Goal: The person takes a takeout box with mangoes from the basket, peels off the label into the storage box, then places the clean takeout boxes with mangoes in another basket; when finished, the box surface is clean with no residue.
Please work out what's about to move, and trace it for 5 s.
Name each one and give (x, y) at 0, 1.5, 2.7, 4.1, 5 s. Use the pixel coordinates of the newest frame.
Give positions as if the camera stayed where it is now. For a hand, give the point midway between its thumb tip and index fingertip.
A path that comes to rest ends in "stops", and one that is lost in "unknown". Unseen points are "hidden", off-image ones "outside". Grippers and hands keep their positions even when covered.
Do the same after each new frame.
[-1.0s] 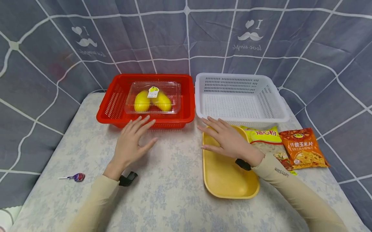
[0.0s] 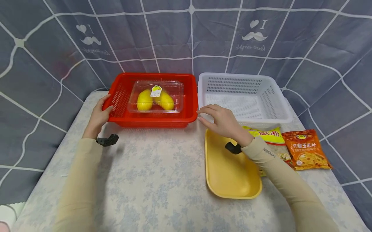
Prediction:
clear plastic takeout box with mangoes: (156, 97) (155, 98) (156, 96) (185, 100) (171, 149)
white and yellow mango label: (156, 91) (156, 92) (155, 90) (190, 93) (170, 139)
right hand: (196, 116) (167, 94) (168, 91) (213, 100) (198, 142)

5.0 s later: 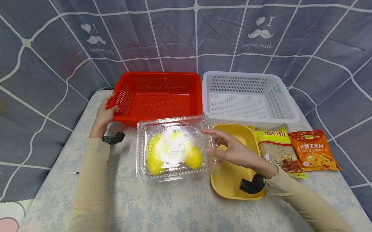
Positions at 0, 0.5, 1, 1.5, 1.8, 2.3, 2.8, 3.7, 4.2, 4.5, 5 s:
clear plastic takeout box with mangoes: (175, 149) (171, 151) (165, 156) stops
white and yellow mango label: (174, 139) (167, 146) (164, 150) stops
right hand: (202, 143) (190, 147) (185, 150) (185, 154) (185, 153) (184, 152) (184, 152) (169, 143) (164, 147) (165, 148) (164, 150)

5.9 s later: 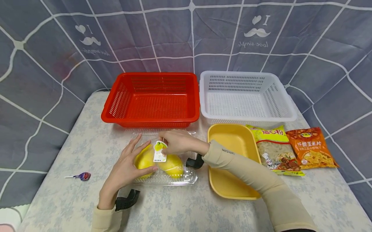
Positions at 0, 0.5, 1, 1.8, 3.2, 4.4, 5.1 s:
white and yellow mango label: (160, 151) (161, 154) (204, 141) (228, 156) stops
right hand: (160, 150) (163, 151) (206, 140) (228, 154) (259, 113) (288, 97) (287, 97)

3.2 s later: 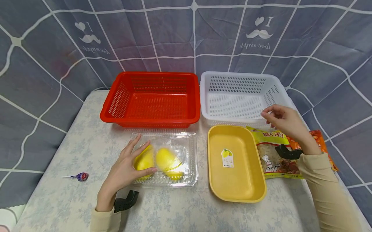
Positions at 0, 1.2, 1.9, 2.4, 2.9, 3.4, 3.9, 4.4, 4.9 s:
clear plastic takeout box with mangoes: (160, 160) (160, 160) (160, 160) (161, 159) (161, 159) (167, 160) (193, 121) (225, 87) (244, 89)
right hand: (260, 115) (289, 99) stops

